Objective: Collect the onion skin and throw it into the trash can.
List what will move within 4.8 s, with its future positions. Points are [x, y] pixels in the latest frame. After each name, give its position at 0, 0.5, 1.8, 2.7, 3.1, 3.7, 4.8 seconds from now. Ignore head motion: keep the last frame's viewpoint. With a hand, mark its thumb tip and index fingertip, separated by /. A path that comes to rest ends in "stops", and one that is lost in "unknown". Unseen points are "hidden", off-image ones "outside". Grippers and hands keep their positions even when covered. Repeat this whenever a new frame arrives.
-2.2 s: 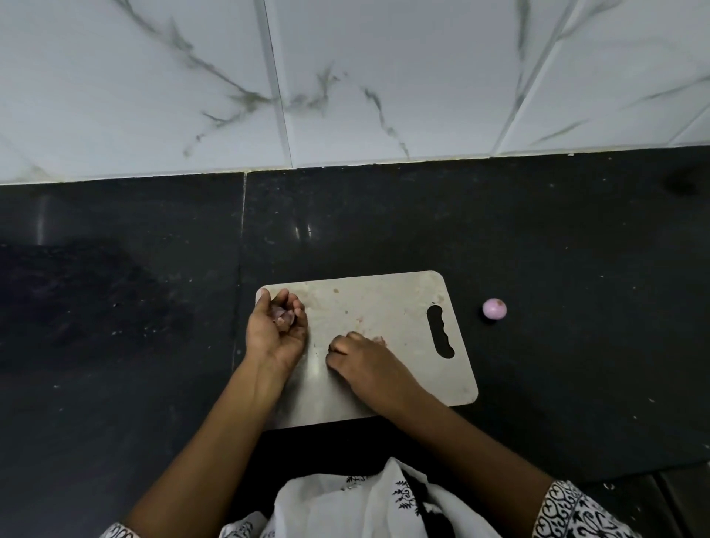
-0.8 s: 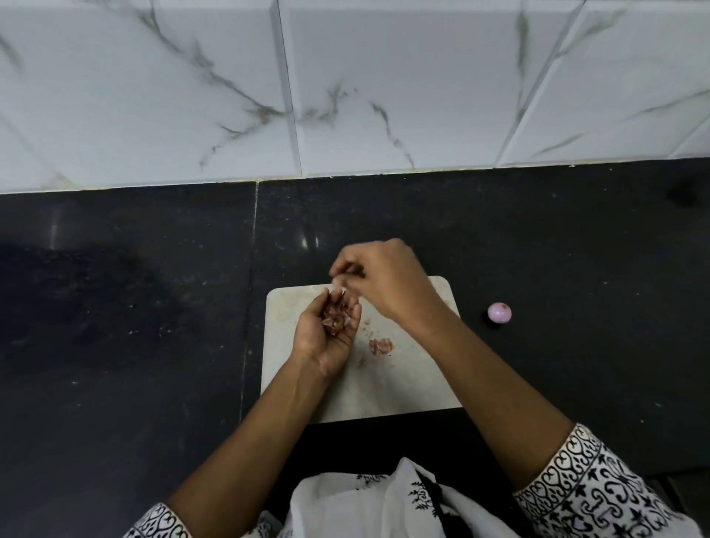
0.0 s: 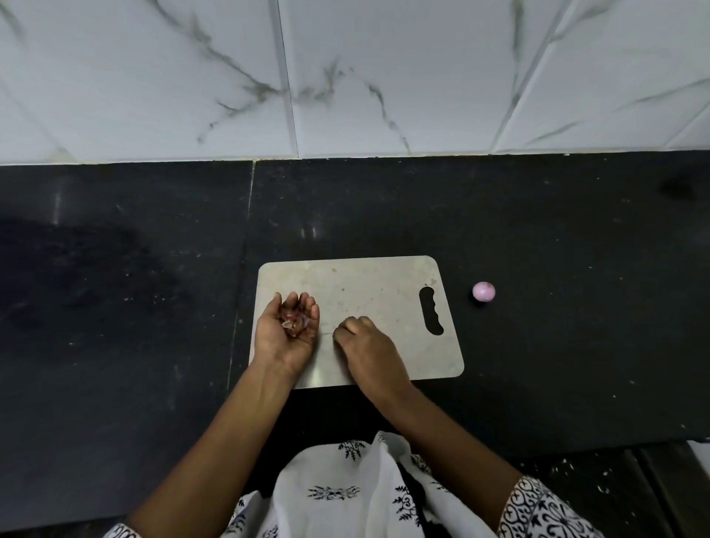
pinkish-brown onion skins: [293, 321] [344, 313] [290, 303] [280, 326] [280, 333] [282, 336] [328, 331]
left hand: [282, 293]/[296, 298] [328, 288]/[353, 286] [281, 279]/[285, 279] [265, 300]/[283, 294] [258, 308]/[281, 302] [254, 317]/[283, 307] [315, 306]/[340, 297]
right hand: [345, 346]/[336, 339] [345, 283]/[334, 280] [367, 274]/[352, 254] [359, 340]/[362, 299] [348, 288]/[333, 265] [351, 394]/[329, 370] [321, 312]/[316, 304]

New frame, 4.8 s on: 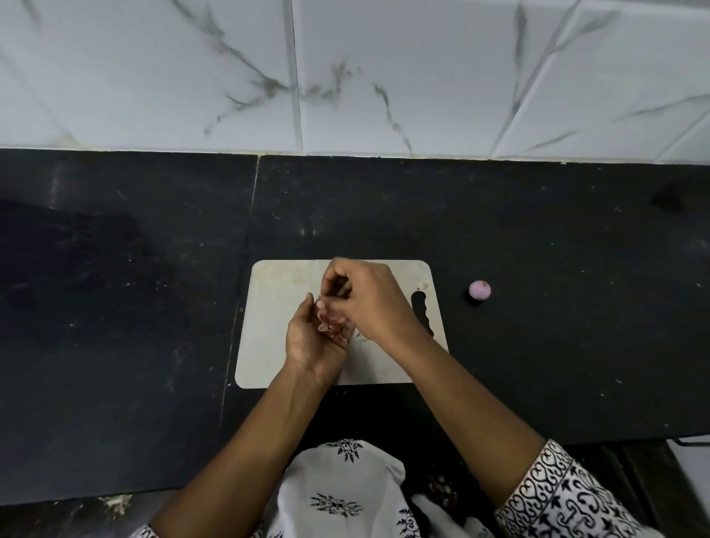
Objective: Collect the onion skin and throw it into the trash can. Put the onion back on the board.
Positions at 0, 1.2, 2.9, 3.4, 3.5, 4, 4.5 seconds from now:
pinkish-brown onion skins: [328, 321] [500, 527] hidden [438, 493] stops
left hand: [316, 296]/[342, 288] [551, 524]/outside [492, 497]/[491, 504] [492, 529]/[476, 516] [503, 524]/[488, 527] outside [292, 328]/[288, 298]
right hand: [324, 300]/[319, 291] outside outside/[503, 534] outside outside outside [379, 340]/[377, 314]

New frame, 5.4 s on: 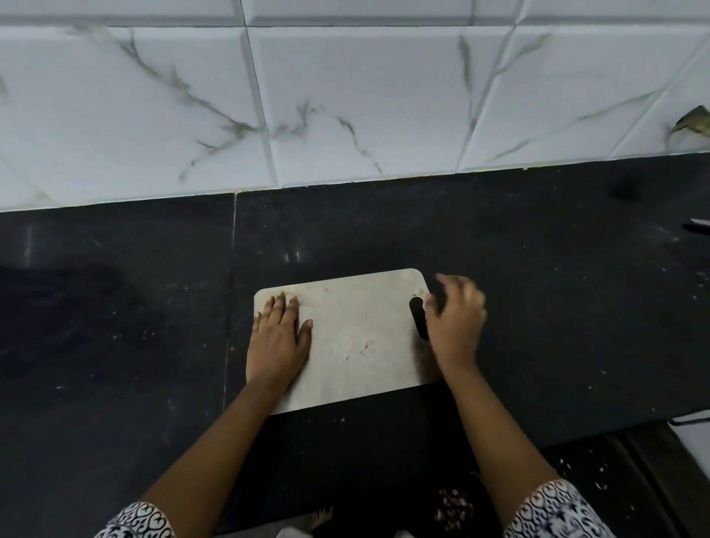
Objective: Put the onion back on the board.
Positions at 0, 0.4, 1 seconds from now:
small peeled pink onion: [445, 297] [436, 294] [348, 326]
right hand: [430, 294]/[441, 274] [426, 301]/[433, 279] [332, 338]/[346, 316]

